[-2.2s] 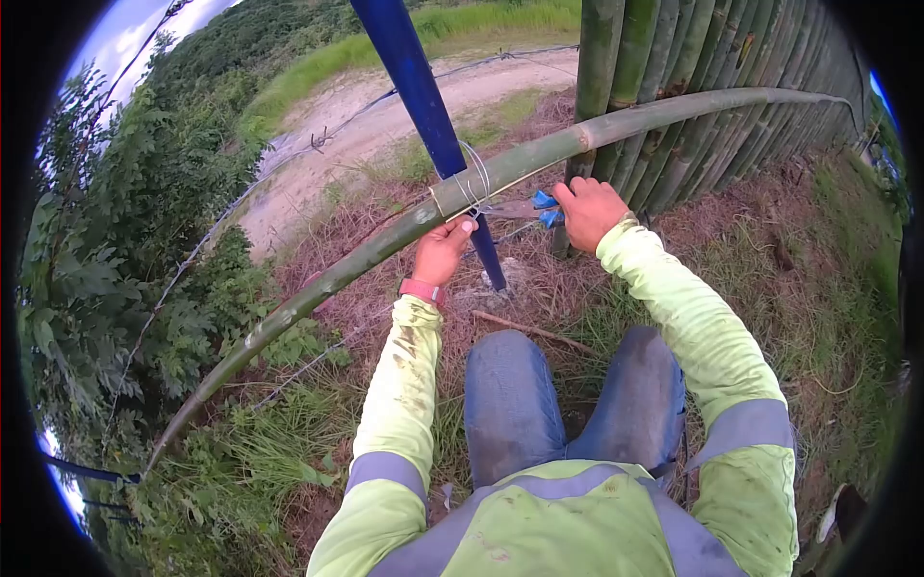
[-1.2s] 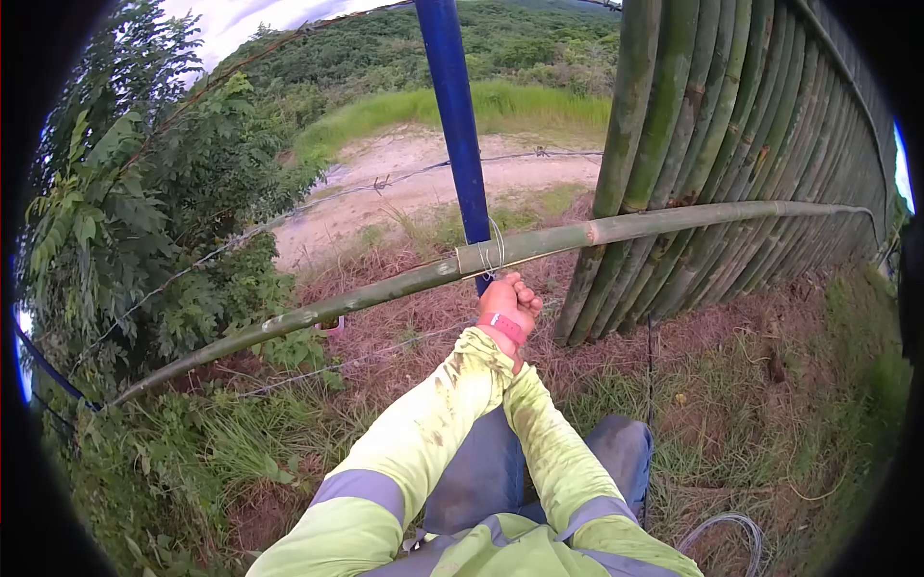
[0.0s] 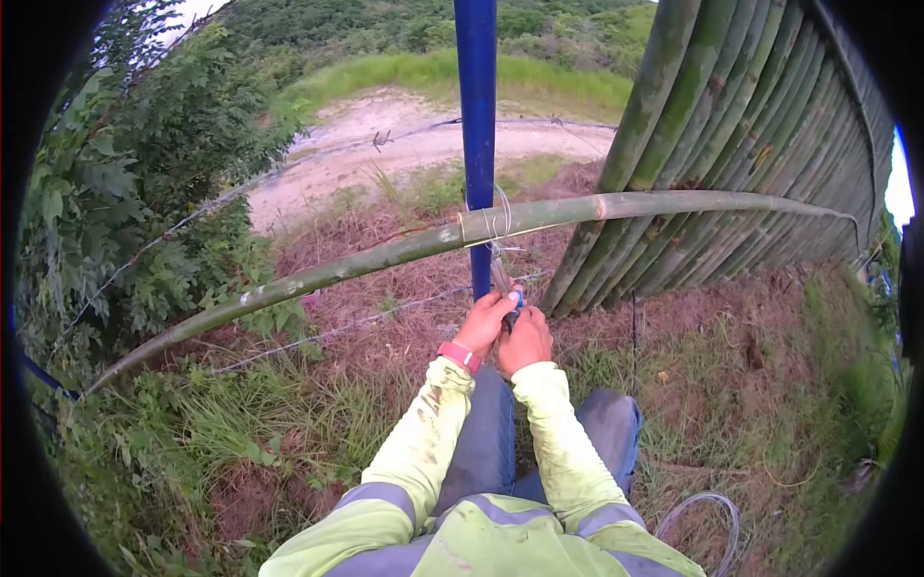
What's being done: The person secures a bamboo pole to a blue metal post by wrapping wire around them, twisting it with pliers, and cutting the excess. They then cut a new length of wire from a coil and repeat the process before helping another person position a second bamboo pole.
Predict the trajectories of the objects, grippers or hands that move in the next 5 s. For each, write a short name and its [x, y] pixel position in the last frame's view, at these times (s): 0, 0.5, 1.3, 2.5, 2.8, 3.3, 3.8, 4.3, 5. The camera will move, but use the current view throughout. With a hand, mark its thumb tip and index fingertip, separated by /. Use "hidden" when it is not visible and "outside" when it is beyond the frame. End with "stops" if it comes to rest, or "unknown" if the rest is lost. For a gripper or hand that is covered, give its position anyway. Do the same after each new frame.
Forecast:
left hand: [513, 292]/[517, 281] [509, 275]/[517, 268] [495, 280]/[504, 284] [493, 291]/[501, 295] [506, 268]/[515, 275] [503, 275]/[520, 275] [499, 267]/[512, 269] [510, 265]/[521, 268] [514, 269]/[516, 274]
right hand: [502, 324]/[521, 304] [506, 309]/[525, 292] [494, 306]/[497, 298] [517, 340]/[504, 312] [523, 335]/[493, 311] [514, 339]/[501, 321] [497, 331]/[487, 313] [524, 326]/[502, 315] [504, 330]/[530, 301]

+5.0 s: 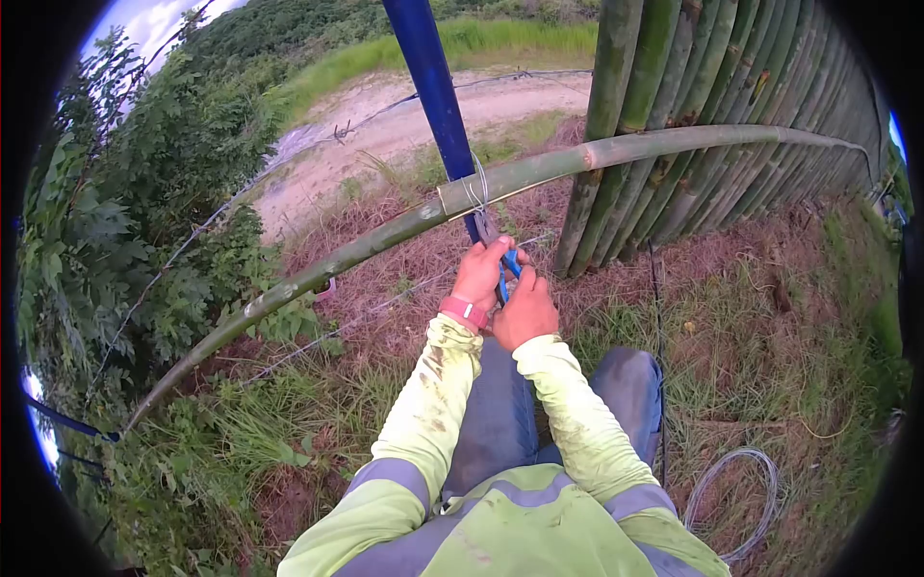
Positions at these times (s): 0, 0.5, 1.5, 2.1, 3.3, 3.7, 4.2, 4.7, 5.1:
blue-handled pliers: [501, 252] [506, 263] [501, 264] [508, 256] [511, 269] [510, 263] [501, 271] [508, 297] [514, 317]
left hand: [506, 236]/[511, 240] [509, 236]/[508, 244] [509, 238]/[517, 243] [509, 237]/[512, 241] [398, 240]/[386, 232] [399, 240]/[386, 230] [408, 239]/[392, 210] [566, 154]/[561, 149] [566, 161]/[566, 150]
right hand: [506, 301]/[530, 266] [511, 307]/[496, 287] [510, 288]/[491, 291] [524, 301]/[535, 256] [511, 307]/[517, 283] [510, 305]/[501, 291] [499, 290]/[493, 283] [497, 309]/[487, 299] [503, 283]/[501, 277]

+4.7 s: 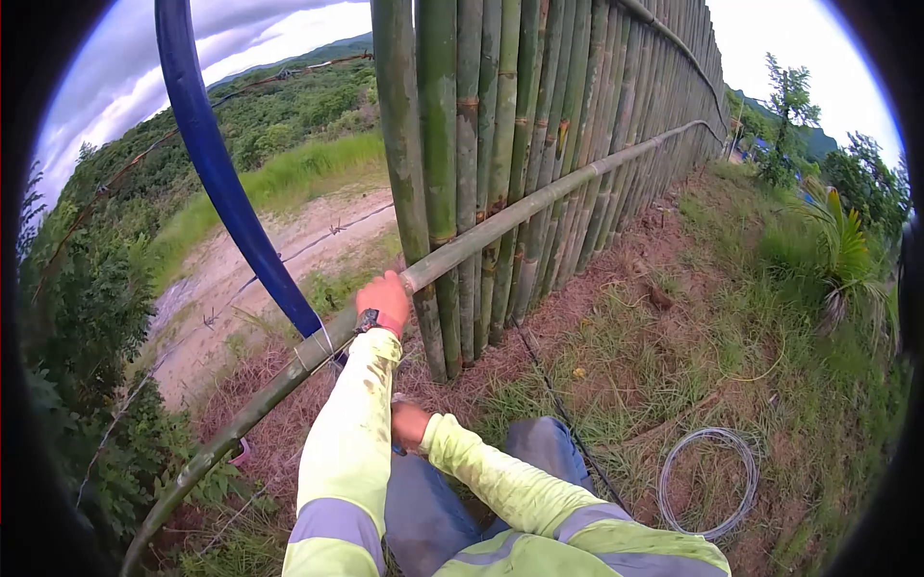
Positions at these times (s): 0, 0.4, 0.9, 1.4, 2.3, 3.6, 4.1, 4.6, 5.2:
blue-handled pliers: [381, 423] [392, 438] [364, 399] [388, 426] [401, 419] hidden hidden hidden [459, 479]
left hand: [393, 284]/[389, 280] [395, 291]/[391, 280] [491, 451]/[488, 430] [313, 392]/[290, 346] [329, 359]/[299, 336] [265, 408]/[261, 403] unknown
right hand: [381, 434]/[370, 428] [370, 414]/[370, 408] [381, 417]/[359, 420] [408, 449]/[391, 435] [410, 439]/[407, 434] [455, 471]/[452, 470] unknown

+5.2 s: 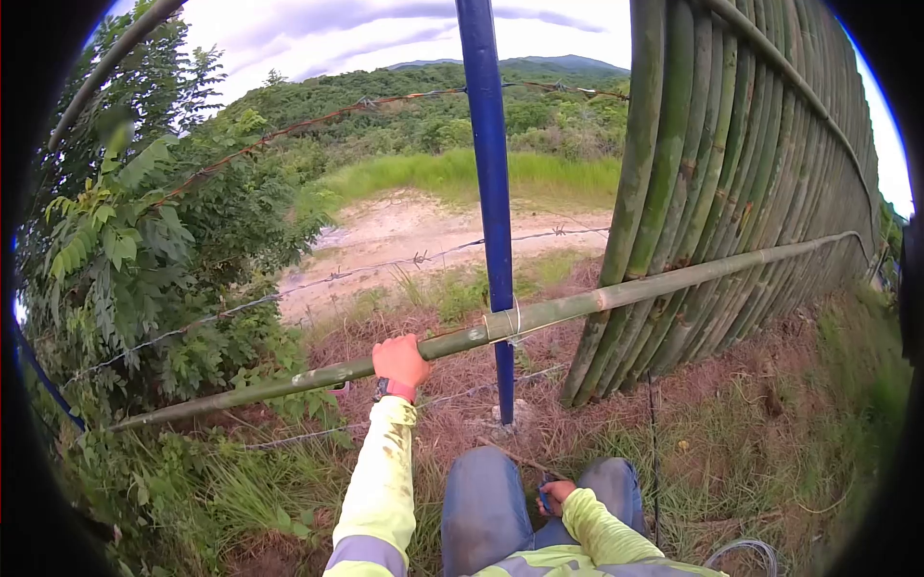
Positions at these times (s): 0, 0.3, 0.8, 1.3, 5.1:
left hand: [423, 357]/[415, 348] [419, 353]/[412, 347] [419, 356]/[411, 346] [491, 343]/[485, 314] unknown

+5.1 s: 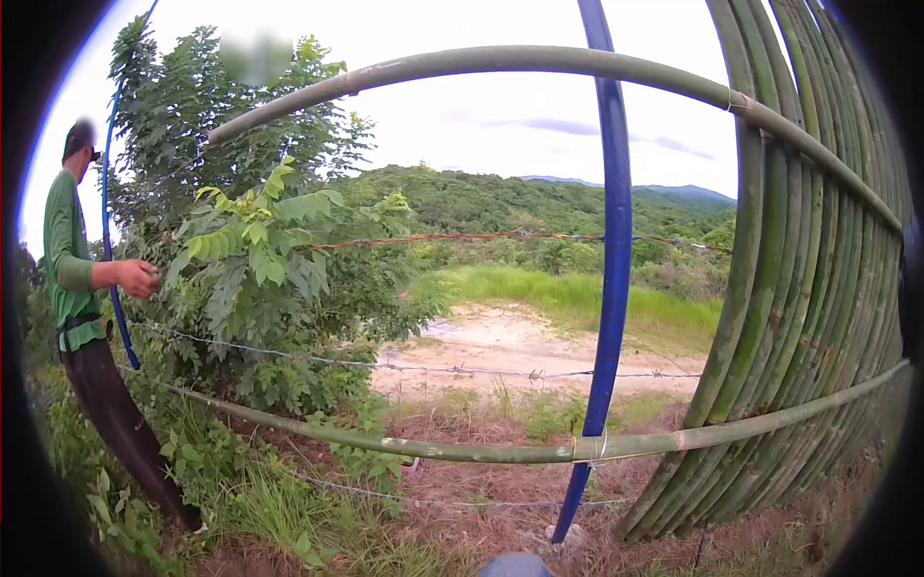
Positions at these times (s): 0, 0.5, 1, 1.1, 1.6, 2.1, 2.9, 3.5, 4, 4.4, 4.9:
blue-handled pliers: hidden hidden hidden [637, 565] [653, 363] [606, 132] [654, 63] [658, 71] [656, 79] stops

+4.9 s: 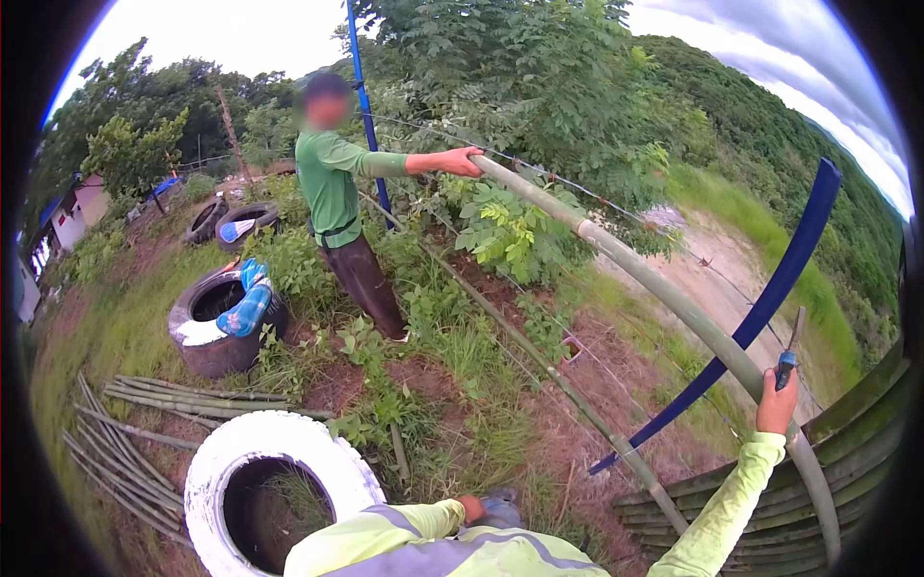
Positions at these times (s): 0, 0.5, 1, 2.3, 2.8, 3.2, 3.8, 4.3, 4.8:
left hand: [479, 514]/[479, 513] [476, 518]/[476, 518] [494, 514]/[481, 519] [481, 521]/[476, 519] [475, 518]/[476, 518] [481, 518]/[484, 515] [451, 541]/[463, 531] [473, 516]/[471, 517] [633, 312]/[623, 274]

